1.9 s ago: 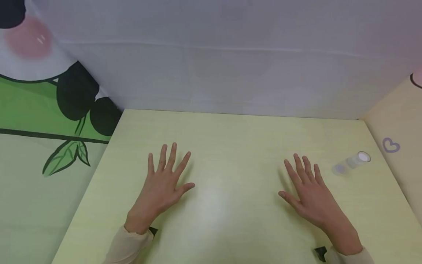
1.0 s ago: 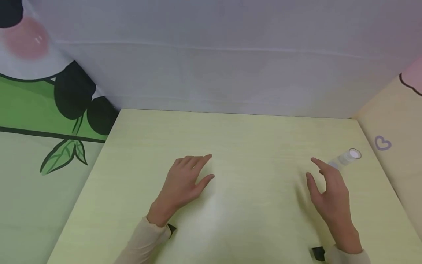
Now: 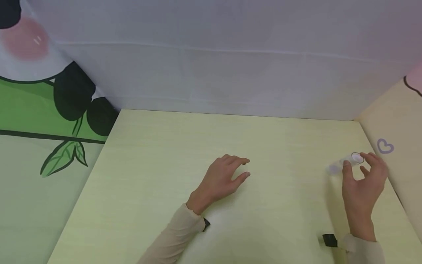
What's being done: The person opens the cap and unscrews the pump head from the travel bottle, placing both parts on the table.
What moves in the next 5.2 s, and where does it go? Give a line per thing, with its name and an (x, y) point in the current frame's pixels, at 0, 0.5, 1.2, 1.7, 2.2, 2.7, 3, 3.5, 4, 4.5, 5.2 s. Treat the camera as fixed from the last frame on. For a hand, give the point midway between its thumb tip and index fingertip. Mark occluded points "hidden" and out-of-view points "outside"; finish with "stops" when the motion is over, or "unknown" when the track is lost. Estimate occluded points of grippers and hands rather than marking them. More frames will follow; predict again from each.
clear travel bottle: (340, 166) (338, 167) (322, 168) (304, 170) (287, 175) (280, 177) (276, 177) (265, 181) (253, 187) (249, 191) (257, 201)
clear plastic cap: (355, 158) (354, 158) (342, 161) (325, 165) (309, 168) (301, 168) (299, 169) (288, 170) (276, 177) (273, 180) (281, 183)
white pump head: (353, 159) (352, 159) (338, 162) (321, 166) (305, 169) (296, 170) (293, 171) (283, 172) (271, 179) (269, 183) (276, 185)
left hand: (243, 169) (247, 169) (249, 170) (259, 170) (273, 171) (277, 178) (274, 178) (264, 182) (253, 188) (249, 191) (257, 199)
right hand: (346, 158) (345, 157) (334, 159) (317, 162) (300, 165) (292, 166) (291, 166) (277, 172) (264, 179) (263, 182) (273, 179)

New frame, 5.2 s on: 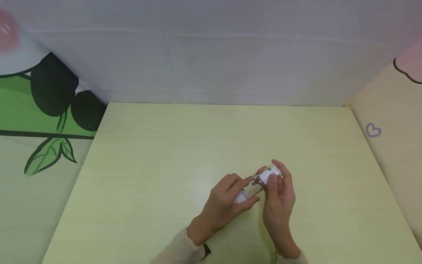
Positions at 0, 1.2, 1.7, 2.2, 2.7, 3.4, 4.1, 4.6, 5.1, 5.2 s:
clear travel bottle: (249, 191) (245, 188) (237, 185) (233, 184) (233, 182) (228, 177) (234, 182) (237, 184) (238, 192) (240, 195)
clear plastic cap: (273, 172) (282, 165) (287, 161) (288, 161) (285, 165) stops
white pump head: (268, 175) (263, 176) (254, 175) (251, 173) (251, 171) (245, 165) (249, 170) (254, 175) (256, 184) (258, 186)
left hand: (250, 189) (243, 188) (236, 186) (233, 183) (232, 181) (227, 177) (233, 181) (236, 184) (237, 197) (238, 198)
right hand: (265, 168) (273, 162) (274, 159) (275, 160) (274, 163) (279, 161) (253, 176) (243, 178) (242, 184) (243, 186)

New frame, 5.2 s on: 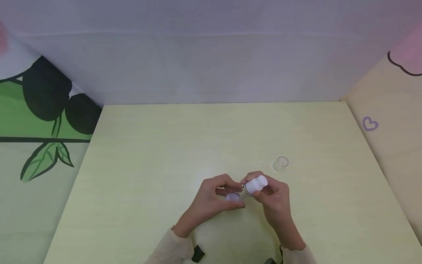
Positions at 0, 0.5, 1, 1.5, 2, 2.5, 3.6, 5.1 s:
right hand: (241, 185) (242, 180) (243, 182) (245, 180) (244, 181) (247, 177) (241, 185) (242, 183)

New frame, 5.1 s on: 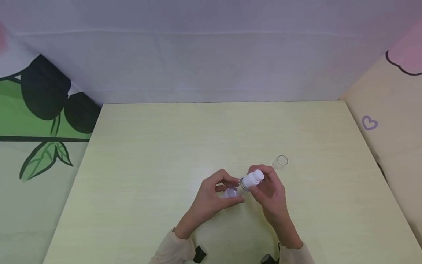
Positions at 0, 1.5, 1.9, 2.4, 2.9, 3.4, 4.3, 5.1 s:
clear travel bottle: (236, 189) (240, 189) (237, 191) (233, 196) (232, 195) (226, 186) (220, 179) (216, 179)
white pump head: (253, 179) (258, 178) (254, 180) (251, 184) (251, 178) (248, 152) (240, 140) (240, 143)
left hand: (234, 192) (238, 192) (234, 194) (230, 199) (228, 198) (222, 189) (217, 182) (213, 181)
right hand: (245, 177) (248, 177) (247, 176) (241, 184) (242, 177) (240, 154) (235, 141) (235, 141)

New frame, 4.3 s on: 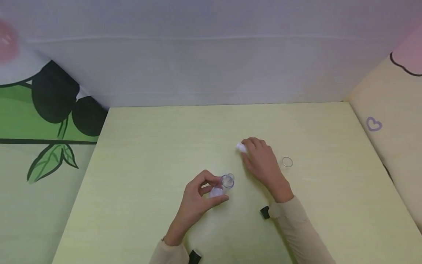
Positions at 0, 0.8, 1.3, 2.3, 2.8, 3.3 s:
clear travel bottle: (222, 186) (218, 186) (218, 181) (212, 170) (209, 172) (209, 173)
left hand: (219, 190) (215, 188) (216, 182) (210, 172) (205, 173) (205, 175)
right hand: (237, 148) (238, 148) (239, 150) (246, 162) (245, 170) (253, 174)

